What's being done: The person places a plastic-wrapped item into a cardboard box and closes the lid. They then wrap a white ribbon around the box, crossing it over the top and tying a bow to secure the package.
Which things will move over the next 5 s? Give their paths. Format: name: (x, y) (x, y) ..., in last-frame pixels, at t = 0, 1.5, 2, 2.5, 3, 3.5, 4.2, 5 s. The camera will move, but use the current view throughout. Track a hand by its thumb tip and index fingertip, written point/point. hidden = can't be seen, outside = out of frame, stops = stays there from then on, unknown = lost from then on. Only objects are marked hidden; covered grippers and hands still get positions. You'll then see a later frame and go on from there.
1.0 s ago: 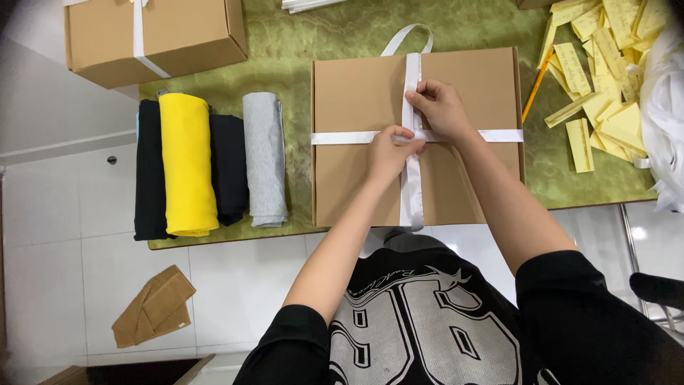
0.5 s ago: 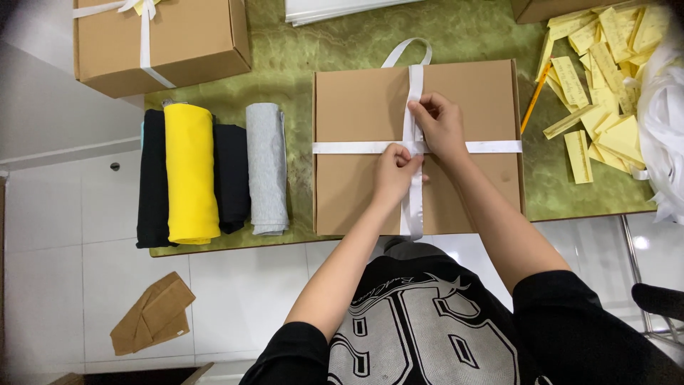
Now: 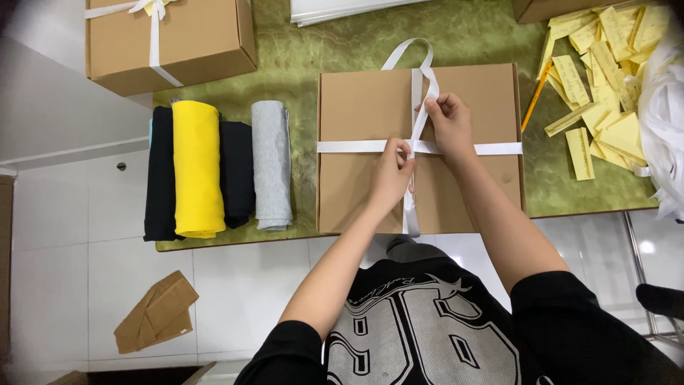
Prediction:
white ribbon: (414, 147) (420, 179) (422, 178) (418, 159) (419, 131) (429, 100) (433, 125) (443, 133)
flat brown cardboard box: (420, 149) (420, 149) (421, 161) (419, 157) (418, 138) (427, 110) (450, 129) (450, 129)
left hand: (410, 162)/(408, 153) (411, 182)/(422, 182) (409, 180)/(425, 180) (402, 164)/(424, 163) (399, 139)/(419, 128) (422, 114)/(426, 90) (411, 134)/(407, 132) (441, 96)/(438, 115)
right hand: (425, 100)/(426, 103) (469, 191)/(478, 188) (447, 203)/(448, 210) (457, 151)/(455, 161) (440, 95)/(441, 96) (441, 65)/(442, 69) (485, 128)/(486, 139) (463, 109)/(465, 129)

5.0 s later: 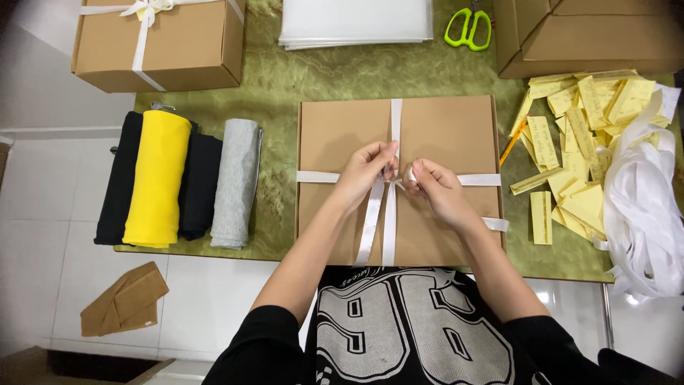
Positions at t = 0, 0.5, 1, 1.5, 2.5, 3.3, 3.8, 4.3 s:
left hand: (395, 145)/(393, 161) (392, 173)/(395, 179) (394, 188)/(402, 184) (405, 185)/(411, 176) (402, 185)/(408, 186) (380, 167)/(381, 161) (350, 169)/(346, 160) (386, 181)/(384, 175)
right hand: (414, 162)/(413, 182) (409, 178)/(400, 186) (400, 184)/(387, 171) (402, 190)/(394, 171) (415, 181)/(413, 165) (436, 162)/(434, 164) (449, 165)/(450, 165) (436, 143)/(438, 134)

